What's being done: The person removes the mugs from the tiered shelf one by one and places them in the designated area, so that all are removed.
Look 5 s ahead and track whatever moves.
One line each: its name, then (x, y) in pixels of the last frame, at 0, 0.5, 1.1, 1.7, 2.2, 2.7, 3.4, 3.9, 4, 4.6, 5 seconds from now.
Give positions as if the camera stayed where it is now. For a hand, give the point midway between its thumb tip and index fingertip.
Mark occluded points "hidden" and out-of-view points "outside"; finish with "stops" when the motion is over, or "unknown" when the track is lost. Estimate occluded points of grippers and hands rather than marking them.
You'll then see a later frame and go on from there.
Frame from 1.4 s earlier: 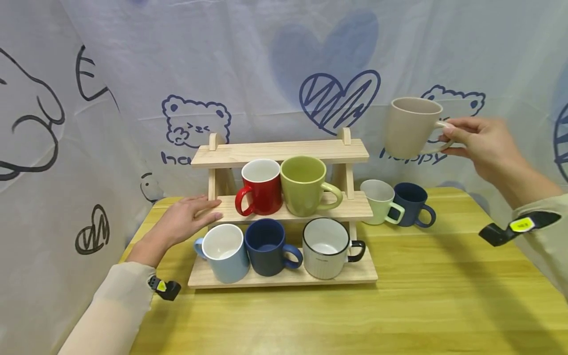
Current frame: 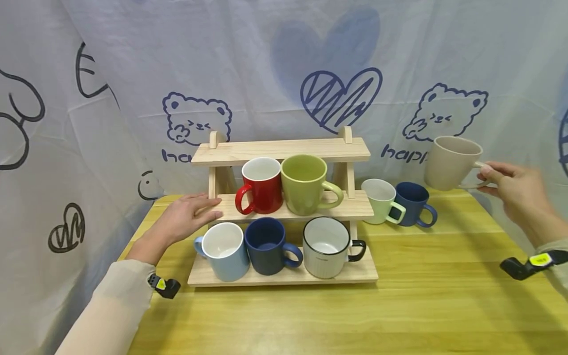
beige mug: (453, 164) (455, 175) (452, 179) (446, 191) (444, 193) (446, 189) stops
right hand: (466, 166) (468, 179) (463, 191) (457, 204) (454, 206) (451, 205) (455, 191) (427, 193) (423, 193) (392, 193) (375, 192)

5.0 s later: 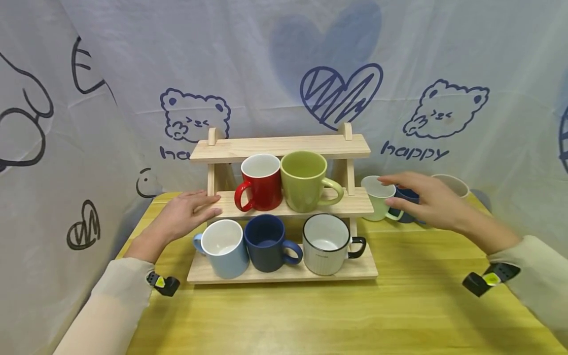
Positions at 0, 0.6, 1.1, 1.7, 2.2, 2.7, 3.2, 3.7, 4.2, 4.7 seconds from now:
large olive green mug: (304, 180) (304, 180) (304, 180) (304, 180) (305, 183) (304, 182) (319, 180) (341, 175) (368, 166) (399, 159)
right hand: (375, 191) (358, 190) (340, 188) (325, 188) (326, 184) (325, 180) (339, 177) (364, 171) (392, 165) (420, 161)

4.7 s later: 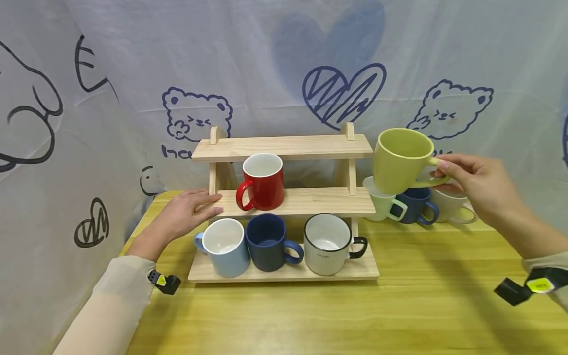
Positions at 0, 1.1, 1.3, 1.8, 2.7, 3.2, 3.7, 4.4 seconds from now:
large olive green mug: (401, 161) (468, 163) (476, 166) (489, 166) (505, 175) (501, 186) (493, 195) (487, 200)
right hand: (422, 164) (485, 165) (493, 166) (506, 170) (522, 179) (515, 189) (504, 200) (494, 205)

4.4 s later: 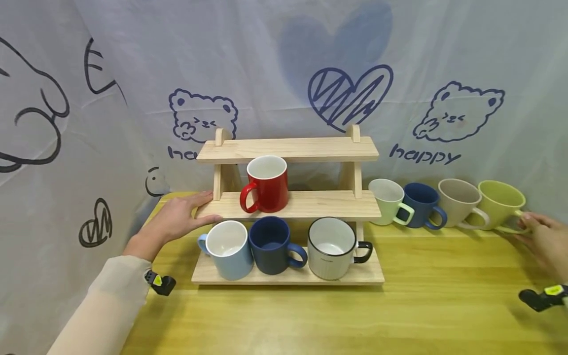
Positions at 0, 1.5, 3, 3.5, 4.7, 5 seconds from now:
right hand: (507, 211) (449, 201) (323, 204) (289, 208) (242, 202) (250, 204)

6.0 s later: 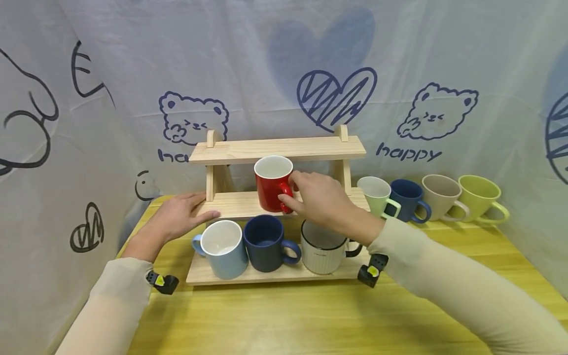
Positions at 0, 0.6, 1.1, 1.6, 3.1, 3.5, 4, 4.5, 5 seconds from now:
red mug: (274, 183) (280, 184) (287, 184) (303, 179) (382, 176) (398, 182) (405, 198) (402, 214) (395, 222)
right hand: (284, 191) (295, 190) (306, 186) (323, 178) (402, 179) (414, 188) (423, 202) (418, 216) (410, 224)

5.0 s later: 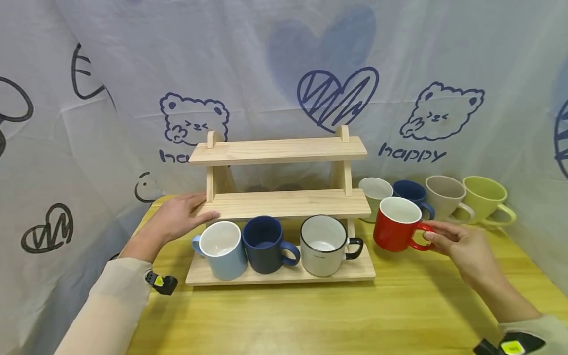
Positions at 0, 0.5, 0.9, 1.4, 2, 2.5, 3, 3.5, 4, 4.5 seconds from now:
red mug: (397, 224) (389, 228) (387, 235) stops
right hand: (412, 227) (405, 232) (399, 236) (399, 238) (399, 239) (399, 237) (392, 234) (369, 237) (352, 240) (343, 240)

